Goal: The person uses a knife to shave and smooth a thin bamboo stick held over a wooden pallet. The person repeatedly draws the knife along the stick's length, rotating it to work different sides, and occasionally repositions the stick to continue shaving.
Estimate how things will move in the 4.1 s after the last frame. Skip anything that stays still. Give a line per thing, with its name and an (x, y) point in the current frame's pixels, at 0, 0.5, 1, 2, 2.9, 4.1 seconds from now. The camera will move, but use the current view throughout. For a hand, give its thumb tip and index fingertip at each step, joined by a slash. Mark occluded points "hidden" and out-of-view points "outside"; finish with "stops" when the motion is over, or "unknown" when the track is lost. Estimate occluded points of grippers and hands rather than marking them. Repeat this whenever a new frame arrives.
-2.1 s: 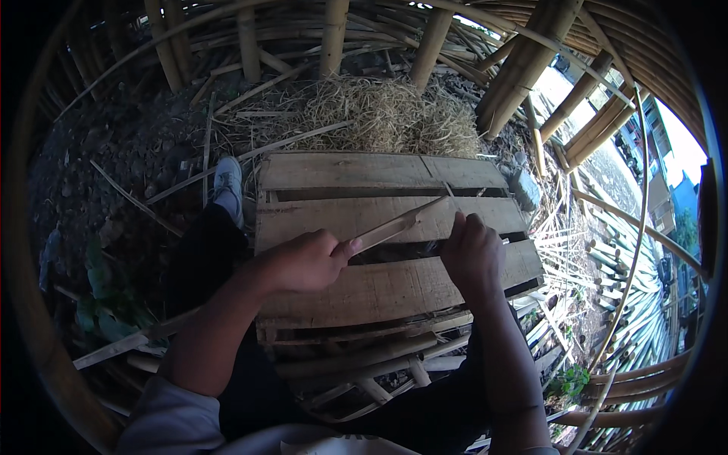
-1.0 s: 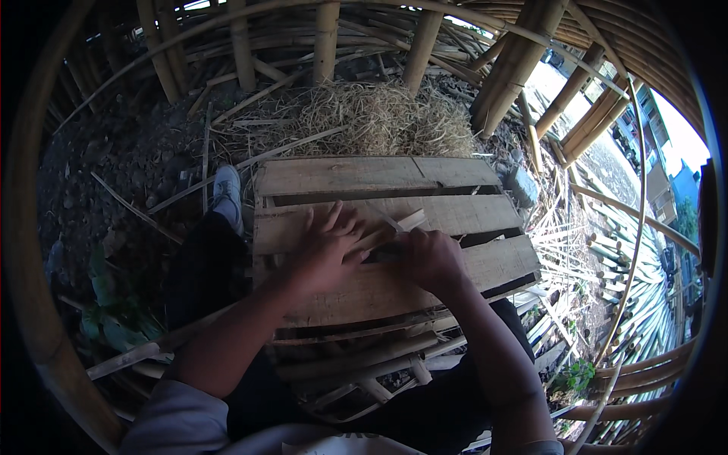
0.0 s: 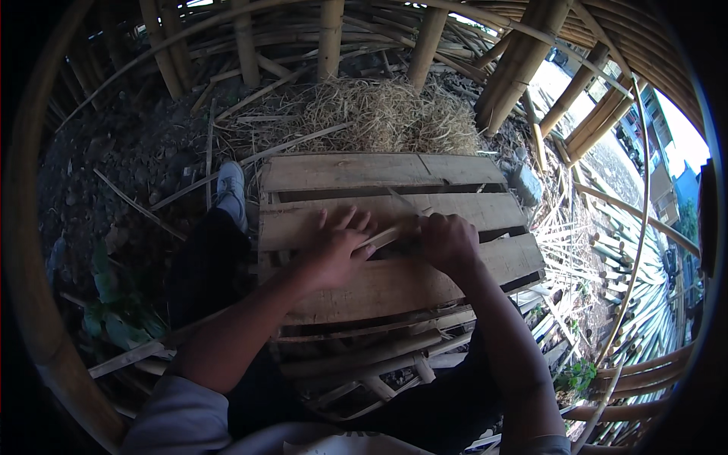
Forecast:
knife with pink handle: (414, 210) (418, 207) (429, 206) (436, 218) (460, 202) (418, 214)
left hand: (368, 250)/(364, 241) (370, 249)/(369, 233) (369, 252)/(369, 228) (373, 256)/(369, 238) (376, 252)/(361, 252) (367, 258)/(352, 263)
right hand: (411, 231)/(423, 232) (420, 222)/(431, 228) (432, 223)/(442, 229) (429, 228)/(438, 230) (444, 216)/(459, 216) (427, 221)/(438, 250)

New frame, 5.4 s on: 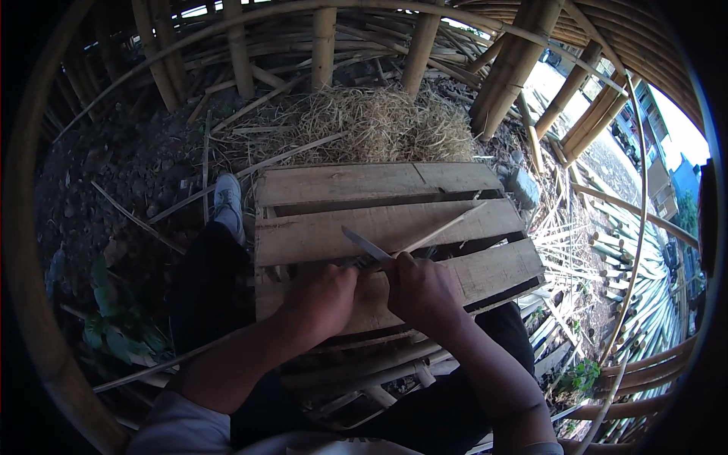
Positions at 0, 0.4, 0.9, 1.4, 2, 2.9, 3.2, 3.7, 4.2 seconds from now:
knife with pink handle: (378, 253) (371, 260) (381, 253) (361, 260) (395, 240) (431, 226) (413, 233) (394, 244) (412, 242)
left hand: (352, 284)/(341, 288) (346, 278)/(333, 288) (355, 275)/(336, 291) (356, 278)/(339, 289) (357, 279)/(337, 294) (355, 278)/(334, 295) stops
right hand: (389, 262)/(401, 275) (379, 265)/(391, 278) (388, 261)/(402, 273) (374, 270)/(386, 278) (410, 255)/(415, 261) (430, 242)/(439, 251) (420, 250)/(428, 261) (403, 259)/(411, 262) (427, 248)/(437, 260)

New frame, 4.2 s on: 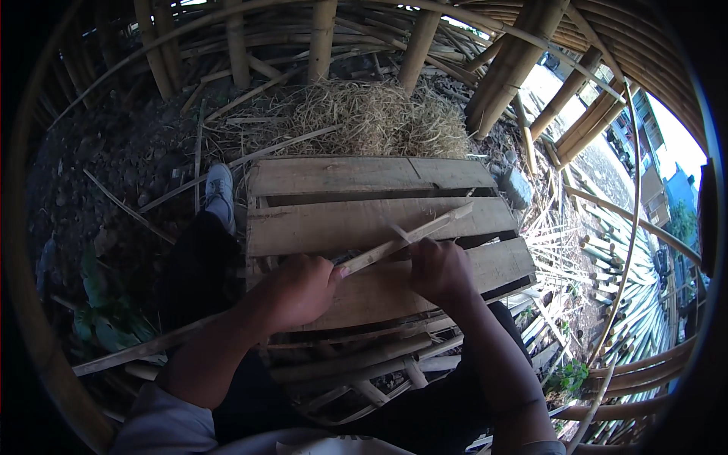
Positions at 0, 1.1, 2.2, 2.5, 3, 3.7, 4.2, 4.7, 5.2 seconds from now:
long thin bamboo strip: (355, 264) (354, 264) (355, 241) (366, 259) (363, 267) (360, 264) (352, 260) (355, 264) (359, 262)
knife with pink handle: (405, 237) (430, 226) (454, 215) (434, 209) (485, 189) (376, 250) (364, 245) (356, 256) (380, 255)
left hand: (344, 268)/(322, 289) (343, 269)/(320, 289) (338, 253)/(317, 270) (355, 271)/(333, 279) (352, 279)/(331, 286) (344, 277)/(331, 284) (342, 270)/(327, 277) (346, 272)/(330, 279) (351, 272)/(335, 280)
right hand: (421, 243)/(430, 256) (443, 234)/(453, 245) (450, 224)/(451, 248) (419, 214)/(427, 243) (469, 192)/(466, 212) (384, 260)/(394, 270) (372, 257)/(384, 265) (373, 265)/(384, 260) (385, 258)/(392, 254)

